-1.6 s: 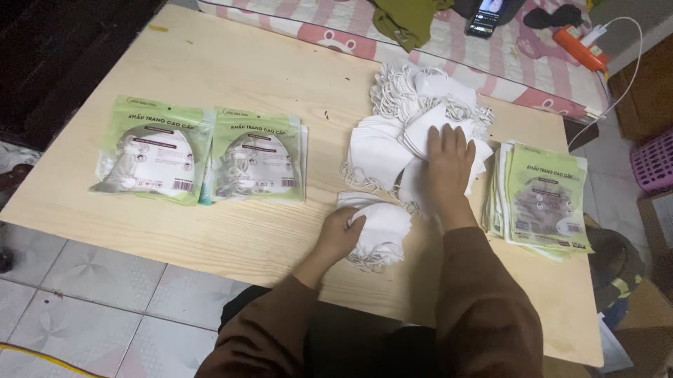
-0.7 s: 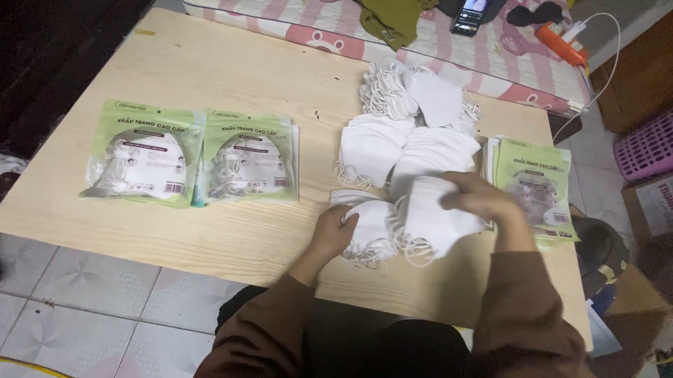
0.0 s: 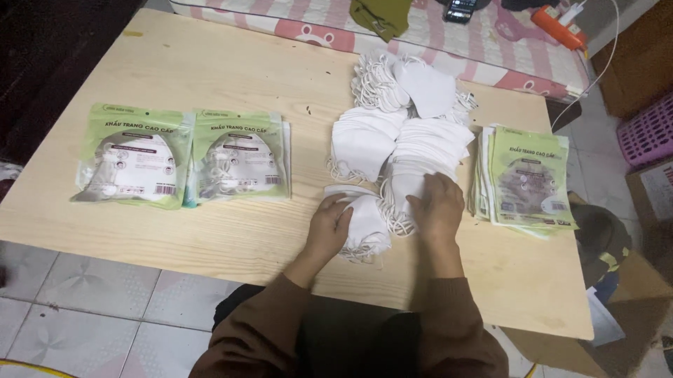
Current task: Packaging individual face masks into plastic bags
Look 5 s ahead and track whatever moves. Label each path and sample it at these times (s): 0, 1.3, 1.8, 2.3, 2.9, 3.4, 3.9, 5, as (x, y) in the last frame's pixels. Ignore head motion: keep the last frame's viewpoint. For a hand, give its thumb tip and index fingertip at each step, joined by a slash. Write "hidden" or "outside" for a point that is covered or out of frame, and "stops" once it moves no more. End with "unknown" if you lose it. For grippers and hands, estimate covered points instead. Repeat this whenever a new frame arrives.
small stack of white masks: (360, 218) (360, 218) (360, 218) (360, 217) (357, 191) (360, 175) stops
bunch of folded white masks: (363, 223) (358, 219) (364, 227) (311, 185) (307, 183) (353, 221) (369, 229) (356, 229)
white face mask: (419, 197) (411, 221) (369, 227) hidden hidden hidden hidden hidden
left hand: (350, 207)/(353, 203) (337, 196)/(350, 194) (351, 207)/(362, 201) (278, 177)/(285, 172) (272, 174)/(281, 168) (331, 198)/(339, 192) (350, 207)/(359, 204) (345, 205)/(354, 204)
right hand: (411, 198)/(427, 176) (435, 198)/(438, 196) (383, 207)/(382, 198) (345, 215)/(351, 181) (350, 189)/(359, 158) (400, 185)/(411, 173) (416, 205)/(430, 190) (373, 192)/(375, 187)

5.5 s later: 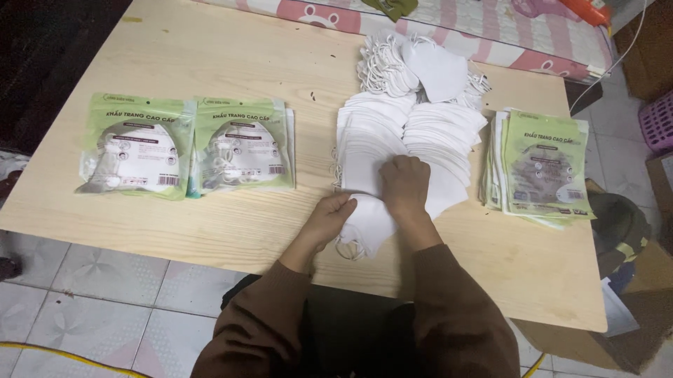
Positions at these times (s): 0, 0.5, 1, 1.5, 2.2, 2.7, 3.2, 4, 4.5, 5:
white face mask: hidden hidden (367, 176) (408, 183) (366, 214) hidden hidden hidden hidden hidden
white face mask: hidden hidden hidden hidden hidden (361, 172) (368, 170) (369, 219) hidden hidden
left hand: (355, 199)/(364, 200) (357, 199)/(366, 201) (358, 198)/(366, 199) (353, 197)/(361, 196) (351, 191)/(359, 187) stops
right hand: (382, 172)/(386, 173) (387, 172)/(389, 172) (385, 172)/(383, 162) (432, 174)/(436, 168) (374, 198)/(380, 197) (368, 173)/(372, 156) (385, 158)/(389, 153) (373, 202)/(375, 196) (430, 184)/(441, 169) (431, 186)/(444, 168)

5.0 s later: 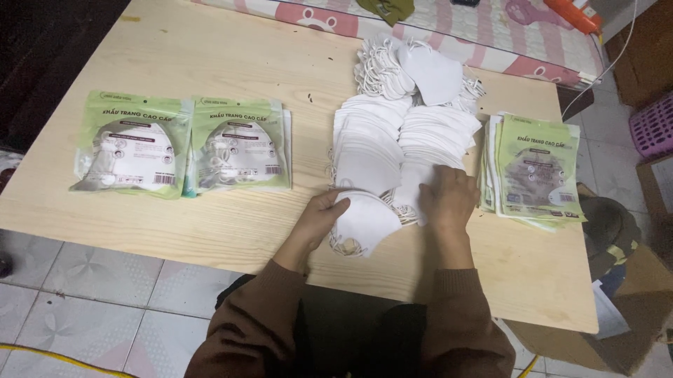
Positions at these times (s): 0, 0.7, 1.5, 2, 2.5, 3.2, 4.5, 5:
bunch of folded white masks: (366, 222) (366, 221) (359, 221) (359, 224) (350, 221) (365, 220) (357, 209) (365, 204)
white face mask: (416, 191) (435, 184) (361, 218) hidden hidden hidden hidden hidden
white face mask: hidden hidden hidden (355, 173) (383, 218) (368, 220) hidden hidden
left hand: (349, 198)/(353, 191) (349, 198)/(355, 190) (349, 197)/(354, 192) (350, 198)/(355, 192) (347, 195)/(355, 190) (347, 199)/(351, 183) (354, 183)/(358, 177) (348, 185)/(354, 179)
right hand: (427, 188)/(440, 171) (465, 179)/(471, 178) (369, 183)/(373, 178) (365, 173)/(364, 159) (390, 206)/(386, 197) (402, 200)/(405, 173) (359, 198)/(370, 180) (423, 185)/(433, 175)

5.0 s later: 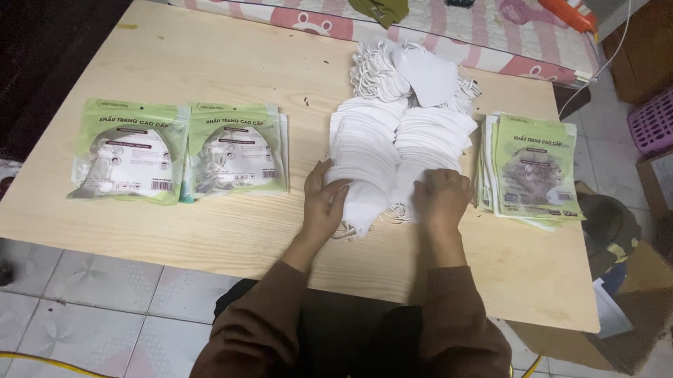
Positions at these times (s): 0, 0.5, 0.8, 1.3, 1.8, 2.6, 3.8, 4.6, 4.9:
bunch of folded white masks: (361, 206) (357, 206) (357, 209) (359, 220) (357, 225) (316, 200) (346, 212) (308, 184) (319, 189)
white face mask: (410, 191) (412, 188) (423, 194) (363, 218) (360, 223) hidden hidden hidden hidden
white face mask: hidden hidden hidden hidden hidden hidden hidden (370, 188) (390, 193)
left hand: (344, 187)/(350, 181) (336, 193)/(346, 183) (341, 195)/(348, 182) (343, 194)/(354, 189) (342, 193)/(356, 189) (287, 179)/(294, 168) (329, 191)/(340, 186) (276, 170)/(283, 164) (291, 175)/(301, 169)
right hand: (419, 185)/(429, 175) (422, 185)/(428, 178) (429, 189)/(448, 172) (362, 208)/(367, 188) (360, 212)/(362, 197) (365, 198)/(370, 179) (357, 199)/(361, 193) (388, 183)/(396, 174) (405, 190)/(413, 173)

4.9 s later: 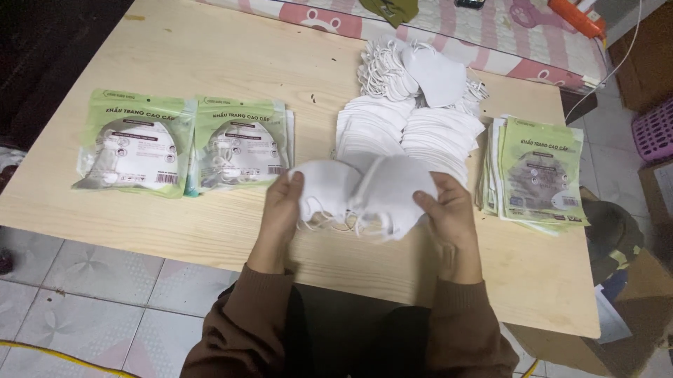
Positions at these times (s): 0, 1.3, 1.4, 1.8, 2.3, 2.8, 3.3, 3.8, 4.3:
bunch of folded white masks: (325, 189) (353, 214) (352, 214) (314, 183) (305, 177) (335, 194) (352, 211) stops
white face mask: (396, 195) (357, 214) (355, 214) hidden hidden hidden hidden hidden hidden
few white face masks: hidden hidden hidden (366, 192) (363, 192) (404, 182) (395, 173) stops
left hand: (298, 174)/(308, 168) (329, 185)/(341, 182) (327, 181)/(340, 182) (286, 171)/(294, 164) (278, 167)/(284, 161) (309, 177)/(314, 170) (327, 182)/(338, 179) (333, 190)/(340, 183) (335, 190)/(341, 184)
right hand: (412, 193)/(420, 175) (375, 199)/(376, 193) (372, 199)/(372, 194) (377, 190)/(385, 180) (382, 190)/(390, 183) (439, 176)/(444, 172) (393, 193)/(396, 187) (407, 179)/(427, 162) (415, 188)/(434, 161)

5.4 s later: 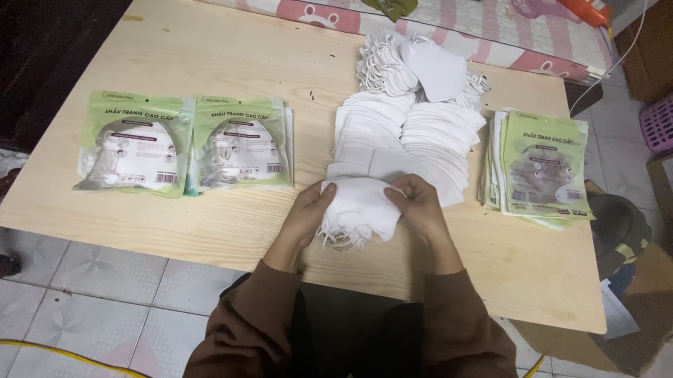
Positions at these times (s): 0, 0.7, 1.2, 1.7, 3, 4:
bunch of folded white masks: (355, 212) (358, 214) (349, 213) (321, 185) (376, 203) (310, 184)
few white face masks: (391, 164) (392, 172) (396, 187) (366, 186) hidden hidden
left hand: (332, 184)/(341, 182) (336, 193)/(333, 166) (337, 187)/(342, 183) (290, 169)/(294, 164) (349, 178)/(358, 172) (285, 168)/(292, 163)
right hand: (386, 190)/(392, 185) (401, 177)/(419, 157) (423, 174)/(429, 171) (384, 185)/(383, 179) (393, 193)/(395, 189) (375, 192)/(388, 168)

